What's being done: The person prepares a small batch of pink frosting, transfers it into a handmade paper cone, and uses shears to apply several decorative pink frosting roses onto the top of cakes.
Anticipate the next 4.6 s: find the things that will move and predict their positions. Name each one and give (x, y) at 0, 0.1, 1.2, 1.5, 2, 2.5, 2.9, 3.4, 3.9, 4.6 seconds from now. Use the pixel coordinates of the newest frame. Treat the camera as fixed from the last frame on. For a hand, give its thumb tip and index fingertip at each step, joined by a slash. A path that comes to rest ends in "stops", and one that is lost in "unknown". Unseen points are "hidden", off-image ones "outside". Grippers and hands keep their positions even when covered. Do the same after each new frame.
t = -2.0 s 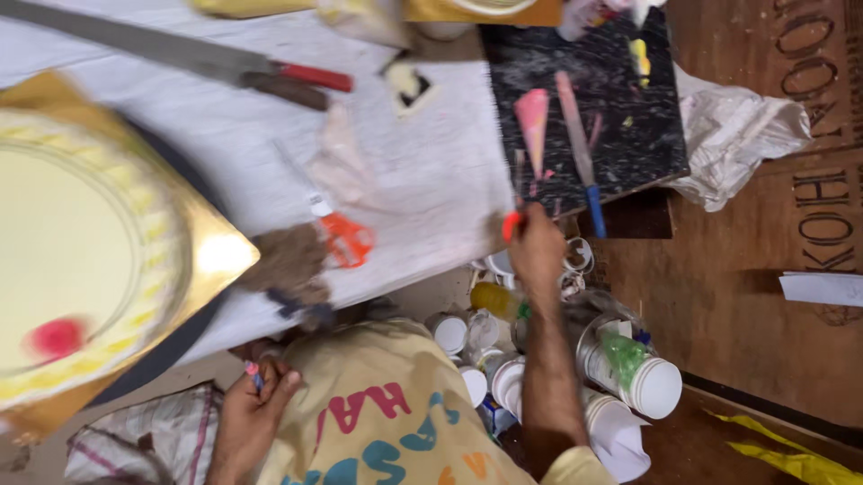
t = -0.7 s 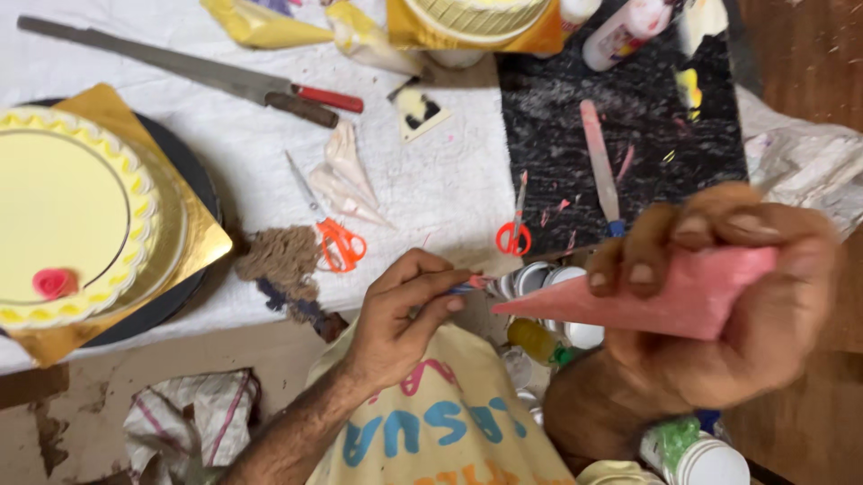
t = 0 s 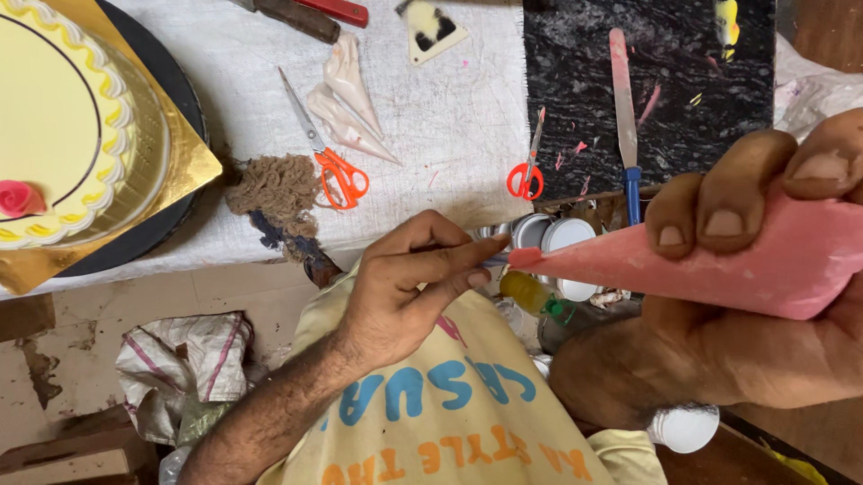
pink frosting piping cone: (715, 259) (720, 257) (727, 287) (736, 283) (746, 130) (552, 88) stops
small red-handled scissors: (529, 167) (529, 167) (529, 167) (529, 167) (529, 167) (529, 167) (529, 167) (529, 167) (535, 182) (430, 299)
blue striped stick: (491, 261) (490, 263) (514, 269) (524, 262) (545, 252) hidden hidden hidden hidden hidden
pink frosting rose: (525, 259) (525, 256) (556, 244) (562, 236) (569, 233) (439, 255) (420, 267) (421, 284) (411, 286) (313, 228)
left hand: (484, 286)/(500, 242) (486, 292)/(499, 244) (513, 298)/(525, 248) (513, 283)/(535, 250) (528, 257)/(552, 242) (446, 261)/(458, 246) (438, 267)/(446, 253) (444, 276)/(451, 264) (438, 276)/(442, 264) (264, 256)/(254, 237)
right hand: (750, 273)/(792, 203) (731, 291)/(792, 209) (707, 339)/(791, 249) (726, 338)/(801, 248) (800, 80)/(784, 58) (577, 35)/(583, 15) (647, 199)/(635, 140) (539, 245)/(584, 200) (522, 198)/(550, 171) (445, 302)/(430, 261)

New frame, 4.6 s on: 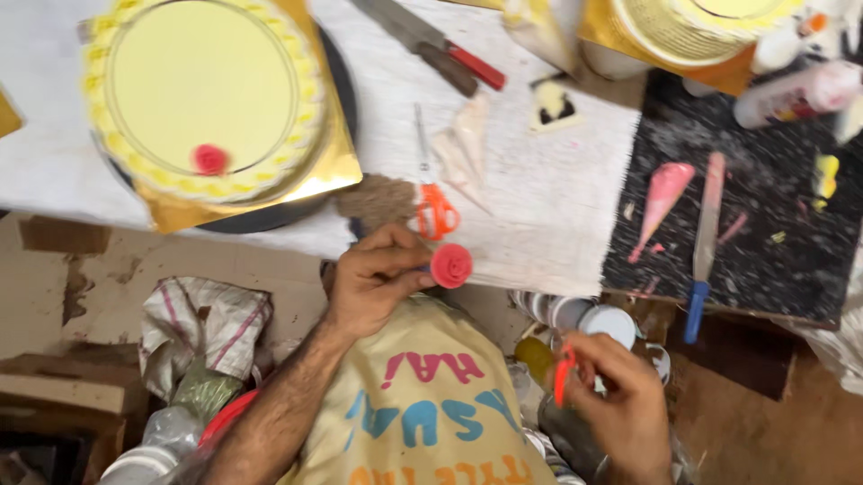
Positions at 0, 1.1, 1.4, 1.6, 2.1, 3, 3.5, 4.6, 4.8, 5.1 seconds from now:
pink frosting piping cone: (663, 198) (663, 198) (663, 198) (663, 198) (663, 198) (663, 198) (635, 209) (847, 394) (834, 396) (854, 410)
small red-handled scissors: (564, 366) (292, 323) (240, 233) (221, 202) (195, 175) (577, 260) (628, 267) stops
blue striped stick: hidden (290, 275) (242, 281) (219, 281) (213, 272) (342, 289) (499, 282) (630, 335) (621, 344) (615, 344)
pink frosting rose: (450, 265) (313, 273) (266, 162) (249, 140) (232, 129) (224, 156) stops
left hand: (432, 282)/(434, 264) (273, 279)/(284, 258) (287, 295)/(241, 295) (259, 278)/(217, 296) (255, 265)/(212, 281) (364, 311)/(341, 308) (496, 293)/(502, 281) (621, 354)/(644, 321) (614, 360)/(638, 328) (607, 365)/(632, 330)
right hand: (564, 373)/(564, 331) (368, 349)/(347, 299) (321, 263)/(310, 216) (306, 238)/(294, 192) (291, 218)/(277, 178) (568, 266)/(584, 269) (638, 213)/(679, 205) outside outside outside

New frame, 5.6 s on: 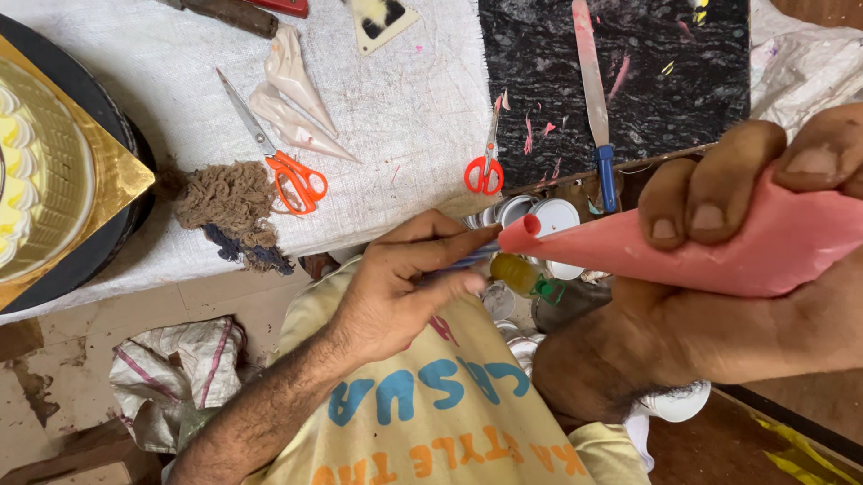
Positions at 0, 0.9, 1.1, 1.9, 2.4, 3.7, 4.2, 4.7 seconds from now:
pink frosting piping cone: (721, 247) (727, 237) (621, 91) outside stops
small red-handled scissors: (487, 160) (487, 160) (487, 160) (499, 160) (512, 215) (271, 342) outside outside
blue striped stick: (472, 257) (482, 262) (471, 261) (381, 255) (325, 251) (156, 330) outside outside
pink frosting rose: (519, 233) (537, 211) (515, 223) (411, 269) (343, 238) (99, 380) outside outside
left hand: (478, 287)/(491, 235) (477, 256)/(506, 241) (468, 255)/(494, 245) (410, 282)/(413, 262) (334, 259)/(331, 233) (162, 344)/(163, 316) outside outside
right hand: (650, 278)/(795, 173) (730, 227)/(807, 169) (703, 32)/(674, 24) (496, 179)/(511, 159) (513, 240)/(515, 203) (289, 359)/(217, 340) outside outside

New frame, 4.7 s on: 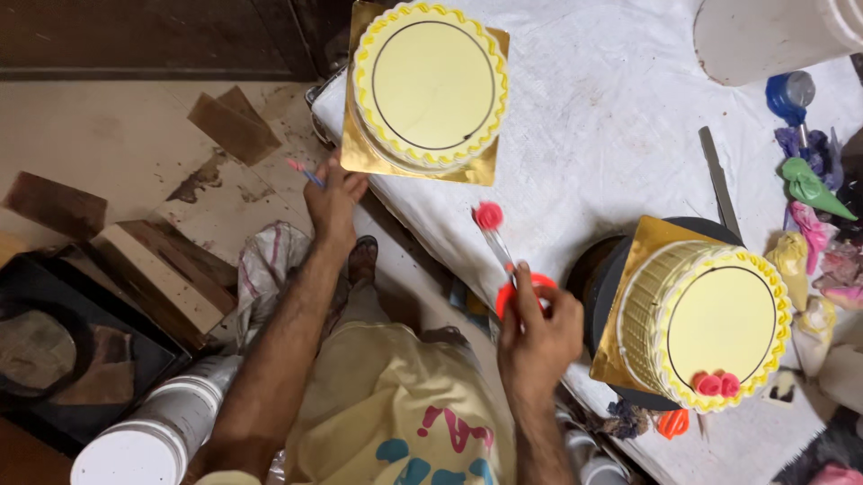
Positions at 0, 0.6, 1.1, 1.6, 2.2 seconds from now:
pink frosting piping cone: (782, 478) (782, 478) (782, 478) (782, 478) (733, 450)
small red-handled scissors: (515, 276) (450, 196) (477, 201) (786, 479) outside
blue striped stick: (310, 175) (290, 242) (366, 270) (434, 349) (537, 430)
pink frosting rose: (488, 216) (420, 141) (437, 132) hidden hidden
left hand: (335, 160)/(347, 149) (313, 225)/(326, 222) (384, 270)/(382, 284) (430, 377)/(420, 362) (535, 454)/(532, 444)
right hand: (513, 299)/(522, 267) (457, 219)/(455, 189) (490, 224)/(486, 187) (762, 478)/outside outside

